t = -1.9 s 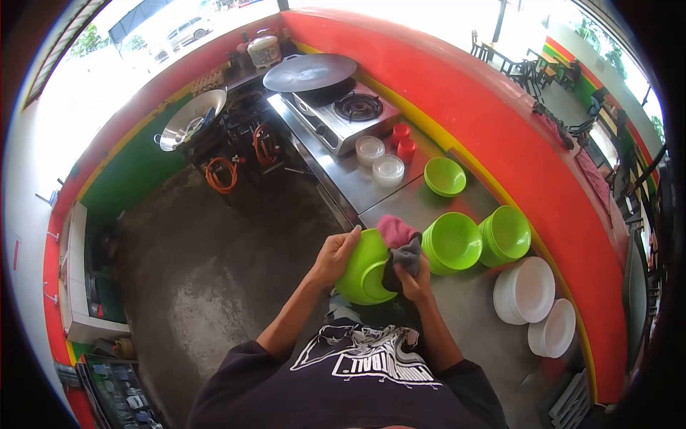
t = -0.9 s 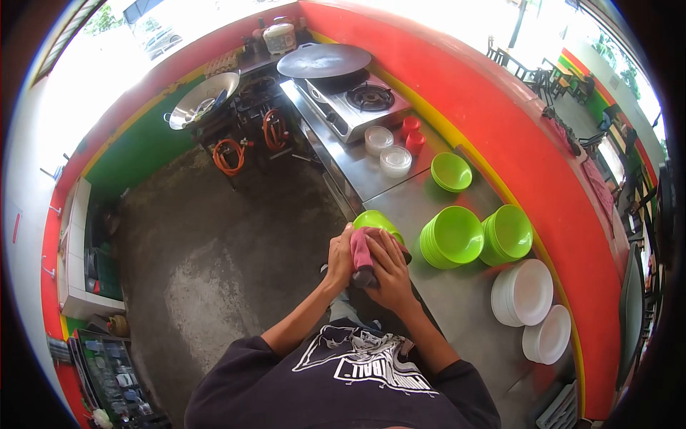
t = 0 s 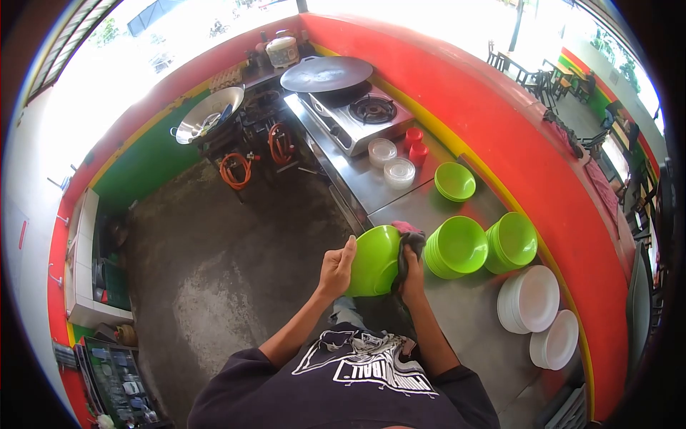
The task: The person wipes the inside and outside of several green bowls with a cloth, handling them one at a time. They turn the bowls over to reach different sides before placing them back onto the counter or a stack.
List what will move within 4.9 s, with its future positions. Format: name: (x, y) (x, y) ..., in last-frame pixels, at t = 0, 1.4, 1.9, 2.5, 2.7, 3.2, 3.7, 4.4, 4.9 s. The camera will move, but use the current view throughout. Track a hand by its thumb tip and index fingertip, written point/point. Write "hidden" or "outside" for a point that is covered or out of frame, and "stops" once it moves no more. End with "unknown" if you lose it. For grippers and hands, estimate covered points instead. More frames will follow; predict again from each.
green plastic bowl: (374, 261) (399, 263) (444, 276) (461, 247) stops
green plastic bowl: (454, 180) (454, 180) (454, 180) (454, 180) (454, 180) (454, 180) (454, 185) (458, 160) (434, 157)
pink and gray cloth: (408, 245) (433, 280) (474, 262) (483, 280) (480, 278) (476, 292) (448, 201) (454, 177) (421, 177)
left hand: (349, 240)/(349, 269) (373, 246)/(390, 254) (438, 265)/(424, 267) (447, 225)/(464, 209) (452, 222)/(469, 209) (461, 214)/(467, 204) (444, 180)/(440, 172) (447, 148)/(451, 146) (418, 137)/(427, 141)
right hand: (409, 246)/(399, 241) (414, 287)/(418, 276) (481, 264)/(468, 255) (477, 271)/(478, 275) (477, 268)/(478, 274) (490, 288)/(493, 298) (447, 195)/(448, 200) (452, 170)/(455, 175) (419, 183)/(429, 174)

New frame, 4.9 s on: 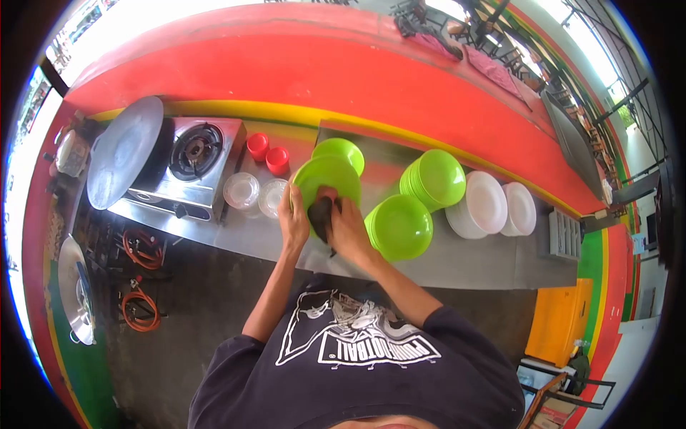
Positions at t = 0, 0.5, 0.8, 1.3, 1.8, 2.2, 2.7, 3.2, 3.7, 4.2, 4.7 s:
green plastic bowl: (326, 187) (338, 225) (376, 237) (433, 295) (432, 308) (424, 298) (428, 294) (433, 286) (419, 287) (415, 300) (411, 307)
pink and gray cloth: (323, 212) (322, 236) (383, 269) (416, 302) (423, 332) (411, 314) (419, 309) (419, 312) (410, 318) (418, 329) (401, 335)
left hand: (294, 184)/(301, 171) (297, 230)/(304, 214) (342, 242)/(345, 224) (416, 298)/(410, 281) (417, 317)/(410, 300) (408, 301)/(402, 286) (417, 299)/(411, 283) (422, 289)/(418, 276) (412, 296)/(402, 278) (404, 309)/(400, 297) (407, 320)/(395, 305)
right hand: (327, 222)/(328, 201) (312, 253)/(309, 235) (388, 278)/(388, 249) (419, 318)/(415, 297) (427, 350)/(420, 332) (421, 327)/(419, 312) (428, 316)/(427, 304) (430, 321)/(429, 310) (417, 335)/(414, 317) (419, 344)/(416, 330) (409, 345)/(406, 335)

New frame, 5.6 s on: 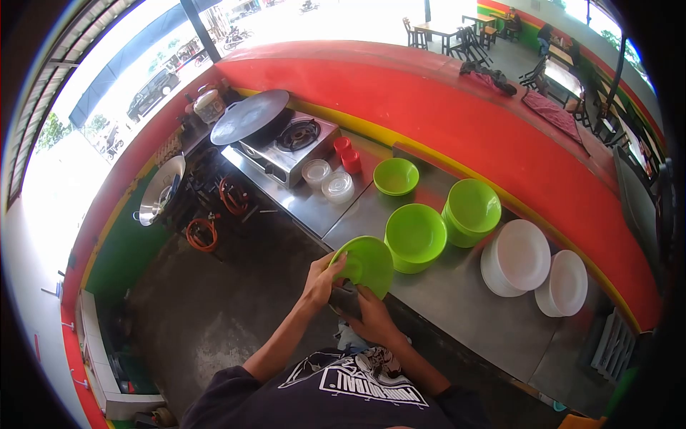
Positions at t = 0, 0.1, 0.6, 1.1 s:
green plastic bowl: (361, 268) (358, 266) (328, 266) (343, 282)
pink and gray cloth: (344, 297) (342, 293) (323, 302) (346, 319)
left hand: (343, 255)/(352, 259) (339, 253)/(348, 257) (311, 272)/(314, 259) (329, 289)/(331, 274)
right hand: (341, 313)/(344, 292) (333, 312)/(337, 290) (326, 320)/(324, 303) (346, 334)/(346, 319)

